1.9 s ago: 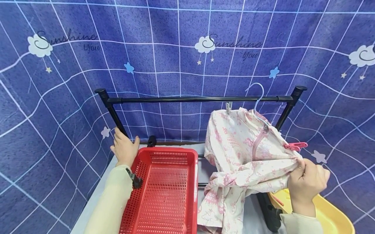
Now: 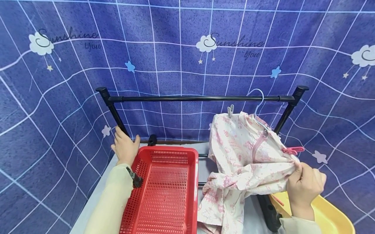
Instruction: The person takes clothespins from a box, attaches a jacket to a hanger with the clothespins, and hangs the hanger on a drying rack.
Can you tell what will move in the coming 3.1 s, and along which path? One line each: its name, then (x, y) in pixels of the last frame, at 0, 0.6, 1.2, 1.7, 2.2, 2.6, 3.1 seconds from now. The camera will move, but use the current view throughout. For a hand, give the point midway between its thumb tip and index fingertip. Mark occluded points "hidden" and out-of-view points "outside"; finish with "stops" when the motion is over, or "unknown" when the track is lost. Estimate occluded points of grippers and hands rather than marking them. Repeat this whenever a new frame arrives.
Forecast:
right hand: (296, 165) (295, 167) (293, 170) stops

